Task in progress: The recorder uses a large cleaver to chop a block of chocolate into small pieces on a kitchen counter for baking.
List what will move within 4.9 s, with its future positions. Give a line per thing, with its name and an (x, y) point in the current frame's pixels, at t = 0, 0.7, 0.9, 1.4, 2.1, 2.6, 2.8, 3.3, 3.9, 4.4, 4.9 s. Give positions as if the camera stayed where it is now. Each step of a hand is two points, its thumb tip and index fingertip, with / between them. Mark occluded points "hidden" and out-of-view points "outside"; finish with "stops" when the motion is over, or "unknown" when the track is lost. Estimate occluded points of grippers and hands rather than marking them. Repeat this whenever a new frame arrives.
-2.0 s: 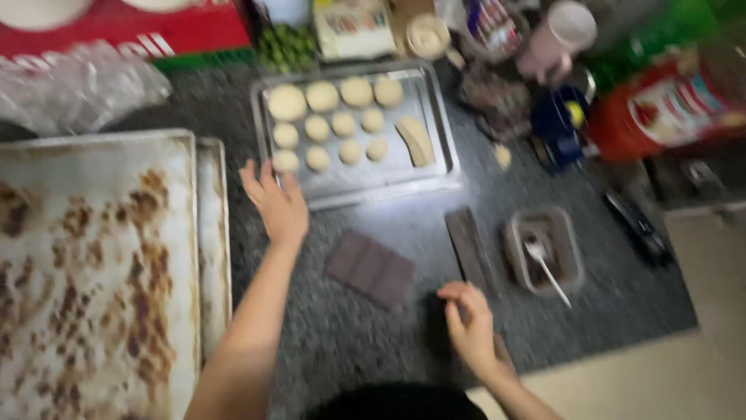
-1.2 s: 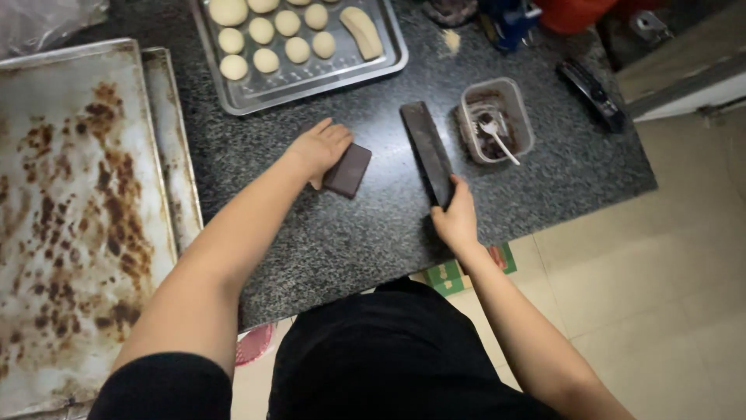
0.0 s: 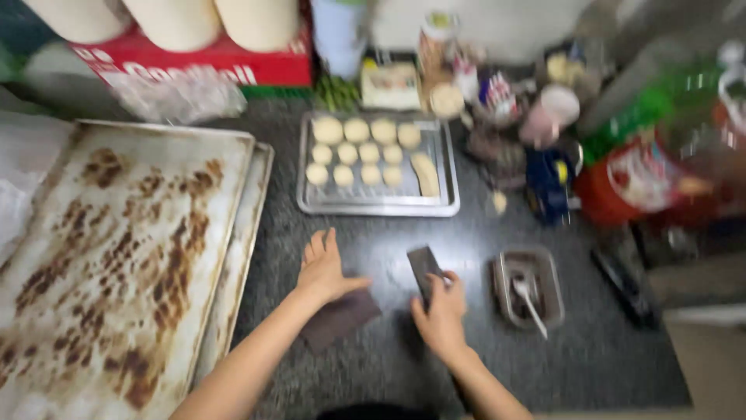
dark chocolate block: (339, 317) (339, 317) (339, 317) (339, 317) (339, 317) (348, 313) (348, 309) (372, 321) (369, 321) (367, 322) (358, 323)
large dark cleaver: (435, 297) (423, 262) (423, 262) (423, 262) (423, 262) (465, 344) (458, 358) (454, 352) (418, 347) (415, 342) (411, 327)
green-rimmed pot with chocolate residue: hidden outside outside (428, 189) (477, 233) (479, 244) stops
left hand: (366, 283)/(327, 227) (342, 225)/(322, 203) (339, 257)/(322, 238) (363, 299)/(353, 276) (392, 334)/(383, 306) (366, 341)/(341, 283) (365, 340)/(339, 280) (384, 349)/(368, 293) (392, 349)/(370, 288) (388, 346)/(373, 291) (381, 219)/(376, 202)
right hand: (418, 300)/(435, 272) outside outside (460, 228)/(462, 234) (478, 280)/(469, 282) (461, 382)/(475, 346) (459, 395)/(473, 367) (447, 394)/(453, 387) (421, 372)/(424, 353) (420, 370)/(424, 358) (419, 374)/(421, 361)

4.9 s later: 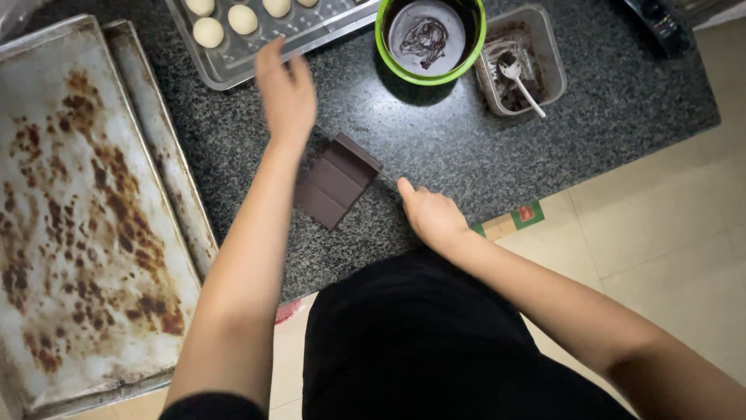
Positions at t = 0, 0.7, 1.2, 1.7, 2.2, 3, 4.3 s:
left hand: (295, 57)/(279, 36) (328, 52)/(320, 34) (333, 55)/(323, 35) (331, 63)/(321, 44) (309, 60)/(314, 56) (314, 70)/(317, 66) (329, 78)/(324, 62)

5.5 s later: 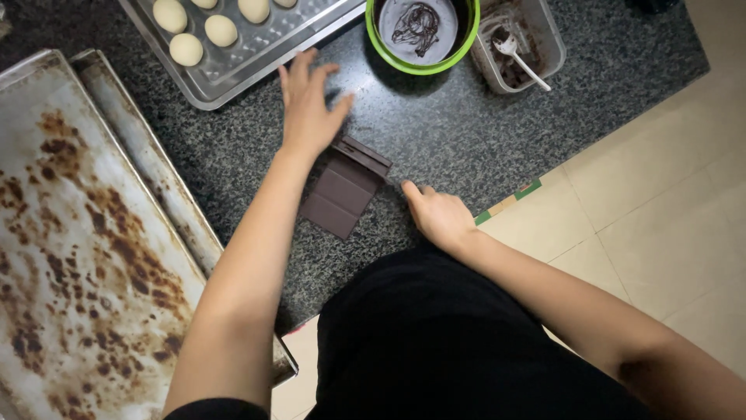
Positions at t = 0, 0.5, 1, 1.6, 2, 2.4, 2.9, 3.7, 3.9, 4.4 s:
large dark cleaver: (373, 170) (376, 174) (371, 176) (373, 177) (372, 180) (370, 176) (374, 176) (374, 185) stops
left hand: (351, 93)/(335, 68) (364, 163)/(369, 89) (323, 84)/(312, 70) (319, 83)/(311, 75) (319, 88)/(311, 72) (321, 91)/(316, 70) (362, 128)/(333, 75) (334, 90)/(317, 73) (322, 92)/(314, 86) (320, 92)/(314, 86)
right hand: (413, 205)/(407, 186) (413, 206)/(402, 184) (407, 208)/(402, 189) (408, 209)/(405, 194) (411, 206)/(409, 197) (408, 207)/(406, 197) (412, 204)/(408, 195) (411, 216)/(408, 204) stops

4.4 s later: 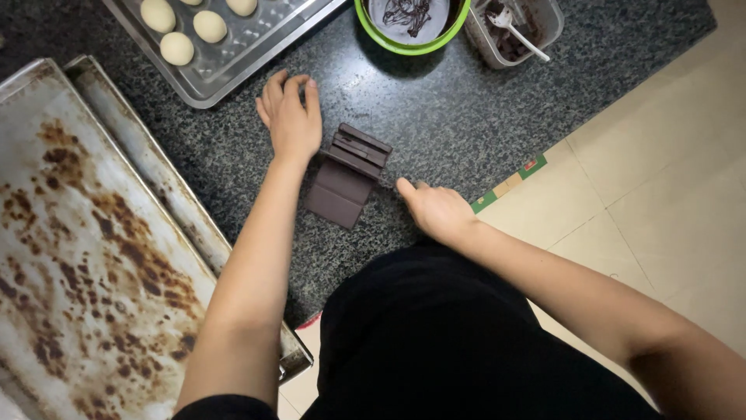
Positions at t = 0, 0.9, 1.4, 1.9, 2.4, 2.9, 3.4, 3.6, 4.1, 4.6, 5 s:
large dark cleaver: (372, 176) (370, 170) (370, 169) (383, 176) (389, 183) (370, 187) stops
left hand: (312, 84)/(305, 79) (319, 92)/(311, 80) (324, 109)/(314, 94) (364, 163)/(359, 132) (359, 129)/(335, 112) (307, 89)/(302, 95) (311, 89)/(305, 93) (312, 90)/(307, 93) (315, 89)/(308, 97) (320, 95)/(312, 92) (322, 93)/(305, 83)
right hand: (415, 201)/(409, 190) (412, 194)/(404, 183) (409, 191)/(404, 182) (417, 195)/(410, 186) (434, 207)/(424, 195) (414, 216)/(405, 202) (414, 213)/(403, 198) (414, 214)/(403, 198) (412, 209)/(404, 198) (413, 211)/(403, 197) (405, 214)/(405, 204)

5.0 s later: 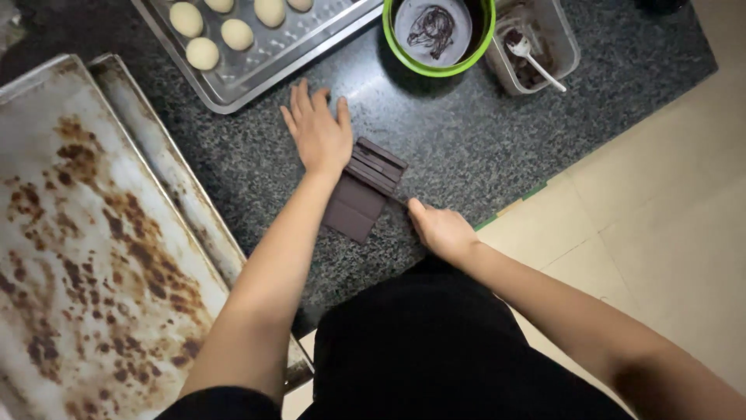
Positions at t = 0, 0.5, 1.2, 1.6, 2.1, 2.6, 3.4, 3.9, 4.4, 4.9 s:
left hand: (343, 100)/(327, 90) (346, 107)/(323, 91) (372, 181)/(380, 101) (375, 141)/(355, 92) (328, 106)/(324, 104) (324, 107)/(321, 104) (333, 111)/(324, 104) (334, 112)/(324, 102) (359, 133)/(331, 96) (369, 178)/(368, 115)

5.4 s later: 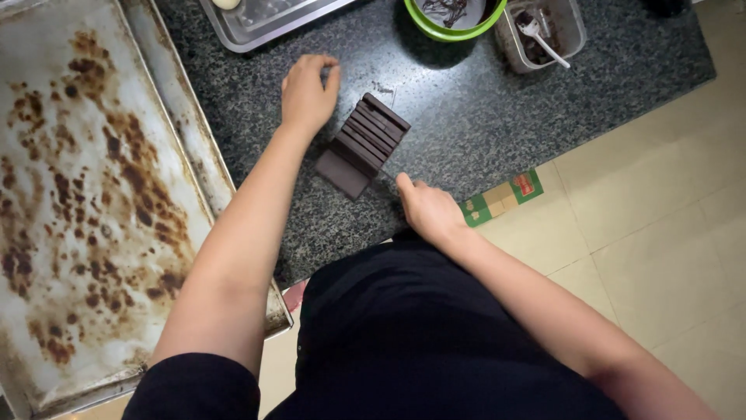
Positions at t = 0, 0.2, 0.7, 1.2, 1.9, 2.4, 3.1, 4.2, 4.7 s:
left hand: (337, 71)/(333, 64) (334, 72)/(331, 67) (330, 75)/(328, 69) (332, 74)/(333, 64) (362, 104)/(342, 62) (362, 149)/(364, 69) (326, 66)/(321, 68) (329, 76)/(328, 67) (327, 76)/(327, 65)

